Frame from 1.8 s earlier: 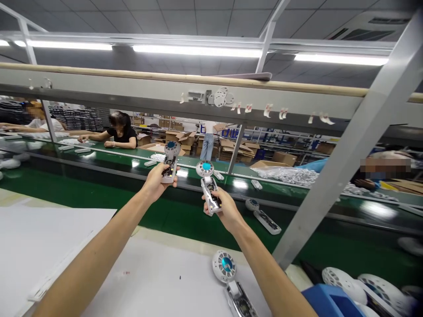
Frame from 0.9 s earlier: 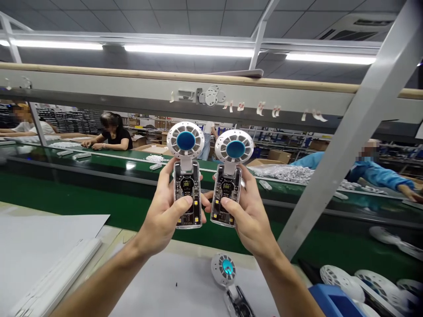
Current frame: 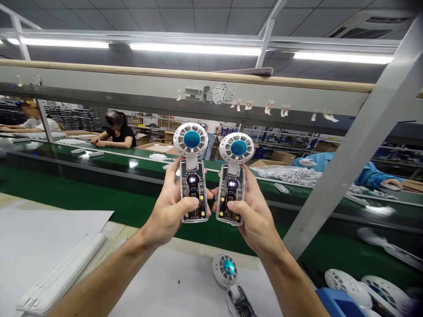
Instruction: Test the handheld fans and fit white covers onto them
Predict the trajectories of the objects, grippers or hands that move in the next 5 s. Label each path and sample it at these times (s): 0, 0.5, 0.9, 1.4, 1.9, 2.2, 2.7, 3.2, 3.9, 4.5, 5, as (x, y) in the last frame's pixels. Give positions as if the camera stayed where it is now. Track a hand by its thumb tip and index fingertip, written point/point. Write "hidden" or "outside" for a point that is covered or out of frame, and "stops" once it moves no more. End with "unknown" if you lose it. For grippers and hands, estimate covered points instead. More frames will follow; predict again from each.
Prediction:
white handheld fan with blue hub: (192, 174) (192, 176) (190, 175) (167, 190) (161, 183) (166, 210) (120, 198) stops
white handheld fan with blue hub: (233, 180) (231, 181) (229, 183) (271, 209) (257, 206) (217, 220) (195, 210) stops
white handheld fan with blue hub: (187, 203) (187, 203) (187, 203) (187, 203) (187, 203) (187, 203) (176, 198) (170, 198) (233, 181) (235, 175) (230, 173)
white handheld fan with blue hub: (205, 209) (205, 209) (205, 209) (205, 209) (205, 209) (205, 209) (135, 187) (123, 183) (162, 159) (191, 165) (197, 169)
left hand: (203, 197)/(187, 159) (201, 192)/(188, 160) (200, 191)/(184, 159) (190, 182)/(180, 181) (183, 180)/(176, 173) (177, 195)/(173, 194) (149, 191)/(144, 187) (137, 178)/(135, 179) (185, 171)/(187, 159) (200, 184)/(188, 156) (203, 188)/(193, 158)
right hand: (226, 198)/(237, 163) (228, 194)/(237, 164) (227, 195)/(233, 165) (238, 203)/(243, 199) (230, 192)/(235, 186) (212, 207)/(216, 209) (182, 207)/(187, 204) (170, 198)/(173, 201) (226, 190)/(228, 175) (228, 189)/(234, 164) (226, 188)/(236, 159)

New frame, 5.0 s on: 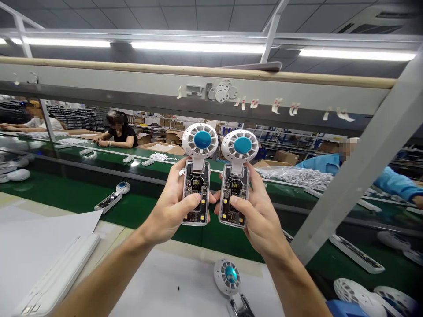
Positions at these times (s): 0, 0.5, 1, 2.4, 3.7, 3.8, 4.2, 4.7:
white handheld fan with blue hub: (236, 179) (229, 182) (234, 184) (275, 213) (234, 230) (201, 220) stops
white handheld fan with blue hub: (198, 175) (194, 173) (196, 176) (173, 185) (134, 201) stops
white handheld fan with blue hub: (352, 251) (352, 251) (352, 251) (352, 251) (352, 251) (352, 251) (352, 251) (226, 228)
left hand: (205, 192)/(194, 159) (205, 194)/(190, 157) (203, 194)/(191, 159) (189, 181)/(182, 174) unknown
right hand: (230, 191)/(240, 160) (229, 198)/(236, 162) (232, 191)/(243, 161) (261, 200)/(265, 198) (216, 207)/(218, 200) (217, 208)/(218, 200) (219, 206)/(219, 199) (224, 209)/(228, 203)

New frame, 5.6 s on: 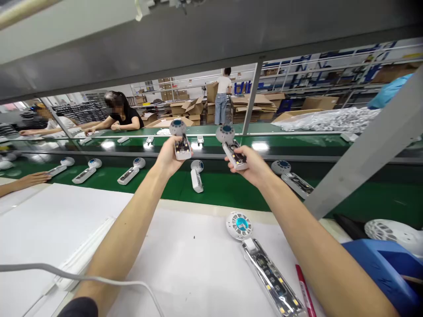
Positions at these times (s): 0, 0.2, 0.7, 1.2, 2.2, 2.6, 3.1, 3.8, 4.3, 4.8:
white handheld fan with blue hub: (180, 140) (188, 125) (198, 112) (194, 116) (185, 119) (189, 124) (66, 138) (193, 160) (209, 182) (199, 184)
white handheld fan with blue hub: (231, 147) (245, 127) (253, 113) (250, 118) (247, 122) (258, 112) (252, 135) (246, 156) (243, 180) (223, 180)
white handheld fan with blue hub: (291, 179) (291, 179) (291, 179) (291, 179) (291, 179) (291, 179) (291, 179) (291, 179) (291, 179) (182, 173)
left hand: (183, 141)/(189, 142) (196, 138)/(187, 119) (212, 146)/(200, 113) (210, 144)/(198, 112) (201, 138)/(195, 116) (203, 136)/(200, 121) (114, 117)/(99, 124) (190, 144)/(188, 145) (215, 173)/(205, 170) (183, 173)/(178, 172)
right hand: (233, 152)/(228, 155) (240, 144)/(240, 135) (240, 143)/(250, 107) (240, 146)/(251, 105) (238, 141)/(247, 105) (246, 134)/(258, 102) unknown

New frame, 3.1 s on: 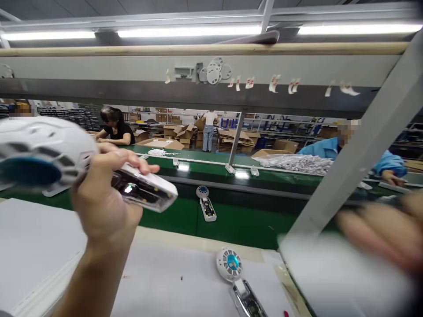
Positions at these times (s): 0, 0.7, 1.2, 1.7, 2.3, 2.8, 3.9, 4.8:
white handheld fan with blue hub: (89, 166) (192, 189) (199, 209) (113, 199) stops
white handheld fan with blue hub: (248, 174) (241, 192) (231, 210) (83, 185) stops
white handheld fan with blue hub: (206, 203) (206, 203) (206, 203) (174, 198) (168, 179) (180, 166) hidden (205, 168)
left hand: (139, 152)/(126, 157) (190, 174)/(188, 174) (205, 201)/(196, 196) (172, 196)/(167, 194) (173, 178)/(171, 179) (198, 176)/(194, 163) (222, 199)/(215, 163) (218, 189)/(208, 162)

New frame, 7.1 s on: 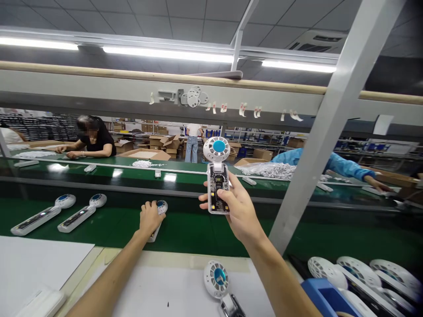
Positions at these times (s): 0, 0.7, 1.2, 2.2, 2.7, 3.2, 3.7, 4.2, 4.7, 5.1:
white handheld fan with blue hub: (157, 220) (14, 210) stops
white handheld fan with blue hub: hidden (150, 201) hidden hidden (136, 186) (144, 181) (166, 219) (130, 217) stops
left hand: (165, 206)/(160, 201) (189, 183)/(193, 193) (191, 184)/(196, 188) (191, 184)/(195, 187) unknown
right hand: (217, 186)/(216, 169) (190, 212)/(192, 180) (192, 213)/(194, 178) (193, 213)/(197, 179) (206, 201)/(207, 177) (222, 189)/(216, 189) (228, 184)/(226, 181) (208, 197)/(207, 202) (208, 246)/(199, 240) (211, 250)/(205, 247)

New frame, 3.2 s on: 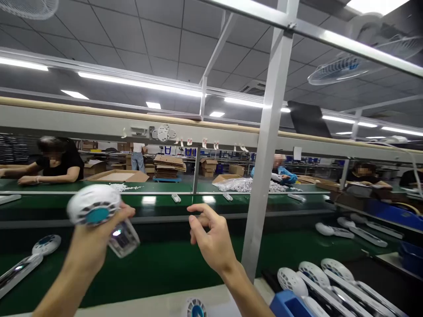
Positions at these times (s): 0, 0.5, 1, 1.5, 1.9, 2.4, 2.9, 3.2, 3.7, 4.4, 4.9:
white handheld fan with blue hub: (106, 219) (135, 255) (88, 262) stops
left hand: (136, 210)/(128, 210) (145, 249)/(141, 229) (149, 231)/(149, 226) (173, 295)/(170, 285) (166, 302)/(171, 303) outside outside outside (173, 289)/outside (177, 299)/(164, 303) (167, 298)/(161, 296)
right hand: (190, 214)/(185, 214) (195, 208)/(195, 204) (178, 223)/(178, 229) (171, 279)/(161, 274) (170, 283)/(166, 281) (173, 293)/(168, 287) (173, 291)/(169, 284) (175, 296)/(170, 289) (171, 291)/(167, 287) (180, 279)/(174, 283) (177, 281)/(173, 286)

